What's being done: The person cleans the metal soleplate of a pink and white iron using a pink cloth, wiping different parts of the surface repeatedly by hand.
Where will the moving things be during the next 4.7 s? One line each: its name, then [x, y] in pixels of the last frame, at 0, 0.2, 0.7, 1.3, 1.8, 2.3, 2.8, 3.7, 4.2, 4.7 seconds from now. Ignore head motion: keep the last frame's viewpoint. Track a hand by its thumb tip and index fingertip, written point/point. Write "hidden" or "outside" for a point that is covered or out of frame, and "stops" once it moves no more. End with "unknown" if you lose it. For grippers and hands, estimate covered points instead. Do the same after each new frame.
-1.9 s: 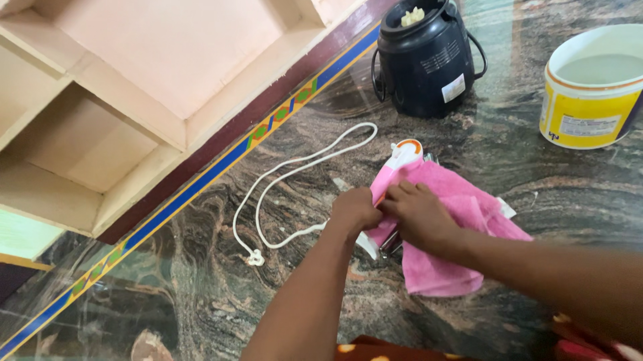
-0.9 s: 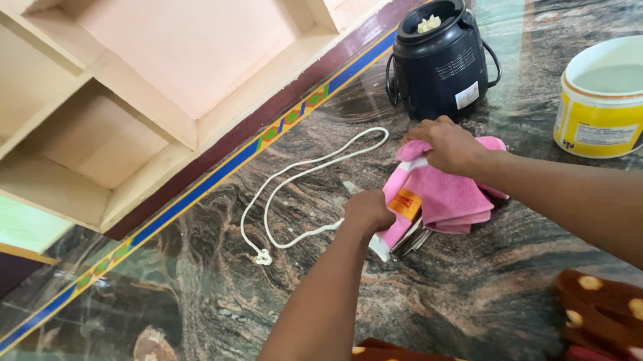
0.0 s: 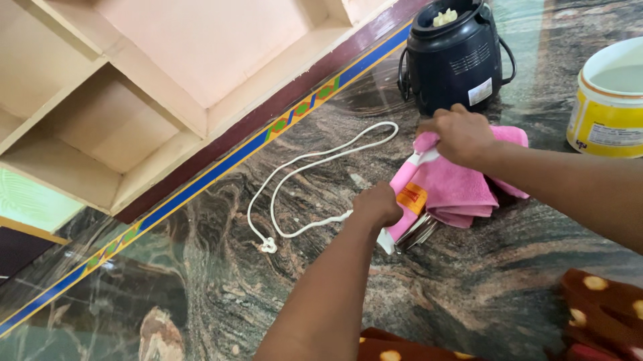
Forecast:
pink and white iron: [410, 198] [408, 200] [408, 199] [410, 200] [409, 200] [407, 200] [408, 199] [392, 227] [397, 211] [396, 230]
pink cloth: [464, 180] [466, 178] [464, 183] [476, 198] [467, 187] [462, 180] [465, 179] [446, 190] [452, 180] [448, 191]
left hand: [390, 209]/[381, 194] [389, 210]/[379, 194] [389, 210]/[378, 194] [390, 211]/[379, 193] [391, 211]/[379, 194] [391, 211]/[380, 195] [388, 210]/[380, 194] [393, 213]/[378, 214] [401, 222]/[380, 216] [393, 231]/[380, 214]
right hand: [434, 145]/[418, 135] [436, 142]/[419, 131] [436, 147]/[422, 132] [443, 170]/[424, 166] [440, 155]/[421, 141] [424, 159]/[407, 151] [427, 157]/[409, 154] [391, 200]/[378, 193] [401, 184]/[391, 174] [397, 208]/[382, 197]

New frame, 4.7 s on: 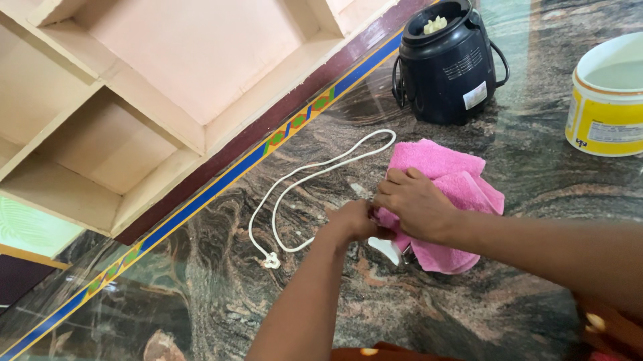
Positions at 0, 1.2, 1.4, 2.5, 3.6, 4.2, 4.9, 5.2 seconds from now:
pink and white iron: [396, 239] [395, 237] [408, 207] [409, 208] [400, 193] stops
pink cloth: [447, 199] [444, 193] [465, 188] [465, 182] [466, 210] stops
right hand: [397, 217]/[381, 206] [401, 215]/[383, 209] [435, 180]/[414, 171] [467, 181]/[444, 141] [432, 232]/[397, 203] [435, 225]/[402, 199] stops

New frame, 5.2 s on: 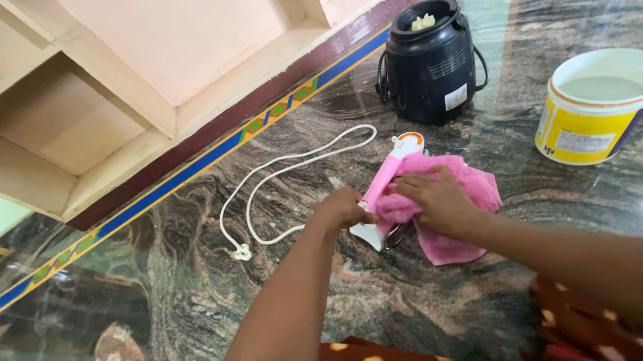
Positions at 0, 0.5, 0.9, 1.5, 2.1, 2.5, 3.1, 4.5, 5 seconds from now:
pink and white iron: [383, 185] [384, 183] [384, 180] [391, 188] [389, 176] [379, 202] [341, 247] [351, 241] [353, 230]
pink cloth: [447, 201] [449, 198] [449, 197] [465, 203] [455, 204] [481, 196] [429, 190] [387, 214] [401, 195]
left hand: [377, 222]/[363, 206] [379, 219]/[365, 207] [378, 217]/[364, 201] [380, 217]/[366, 205] [383, 191]/[376, 185] [353, 199]/[353, 188] [315, 211]/[293, 217] [332, 197]/[326, 184] [331, 196]/[328, 185]
right hand: [419, 214]/[385, 192] [413, 208]/[383, 192] [416, 216]/[385, 197] [427, 191]/[405, 166] [409, 225]/[383, 203] [452, 167]/[433, 147] [400, 156]/[380, 142] [370, 209]/[340, 191] [377, 181]/[351, 165]

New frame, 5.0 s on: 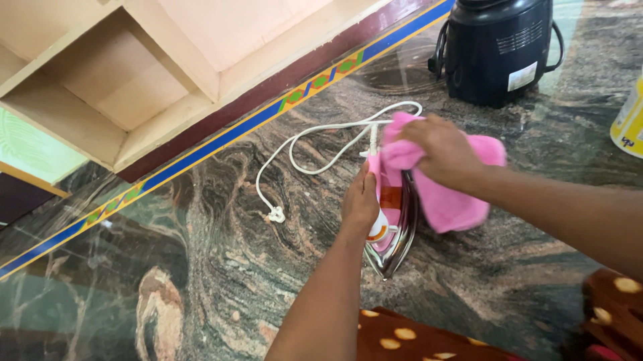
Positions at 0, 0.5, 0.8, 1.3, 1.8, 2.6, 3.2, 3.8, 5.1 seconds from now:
pink cloth: [448, 178] [426, 185] [420, 180] [420, 199] [424, 197] [424, 185] [430, 184] [436, 186] [445, 195]
left hand: [370, 173]/[367, 162] [362, 175]/[366, 178] [361, 176]/[364, 183] stops
right hand: [423, 162]/[397, 143] [396, 171]/[371, 157] [386, 171]/[368, 157] [386, 175]/[368, 163] [389, 179]/[370, 165] [392, 172]/[370, 151] [403, 163]/[381, 143] [405, 160]/[384, 145] [409, 171]/[397, 155]

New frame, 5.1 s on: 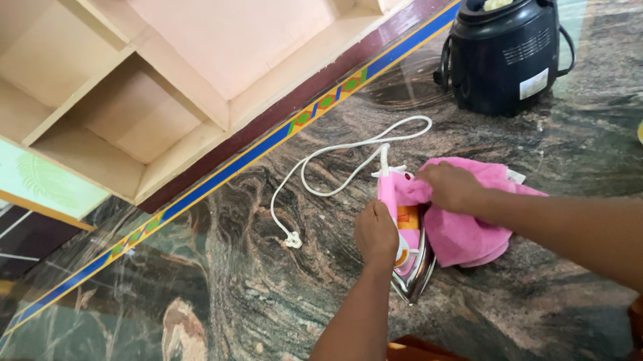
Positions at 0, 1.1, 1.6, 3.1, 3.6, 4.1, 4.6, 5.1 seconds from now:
pink cloth: [467, 216] [445, 204] [449, 176] [459, 171] [483, 202] [488, 223] [482, 225] [484, 213]
left hand: [377, 203]/[383, 210] [391, 197]/[386, 211] [394, 199]/[386, 212] [395, 197]/[390, 207] [395, 195]/[389, 203] [396, 191]/[394, 205] [397, 194]/[394, 206] [401, 191]/[395, 201]
right hand: [426, 192]/[413, 176] [421, 161]/[414, 147] [409, 158]/[397, 156] [418, 149]/[405, 150] [439, 161]/[437, 157] [433, 225]/[413, 206] [431, 236]/[413, 219] [436, 211]/[416, 192]

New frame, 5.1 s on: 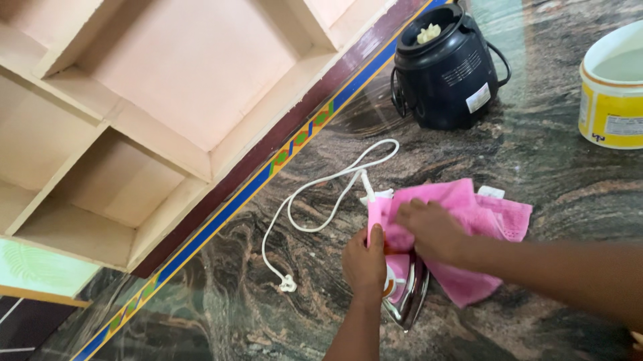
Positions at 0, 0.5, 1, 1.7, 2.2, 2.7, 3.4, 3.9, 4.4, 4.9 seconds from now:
pink and white iron: [395, 261] [393, 255] [394, 258] [387, 256] stops
pink cloth: [460, 233] [463, 230] [462, 231] [470, 254] [449, 239] [430, 262] [462, 228] [469, 254] [478, 243] [459, 223]
right hand: [416, 238]/[394, 222] [410, 236]/[400, 218] [418, 235]/[397, 221] [420, 270]/[397, 253] [403, 207]/[397, 189] [384, 245]/[396, 203] [426, 208]/[409, 175] [439, 266]/[391, 248] [439, 251]/[397, 232] [417, 241]/[389, 226]

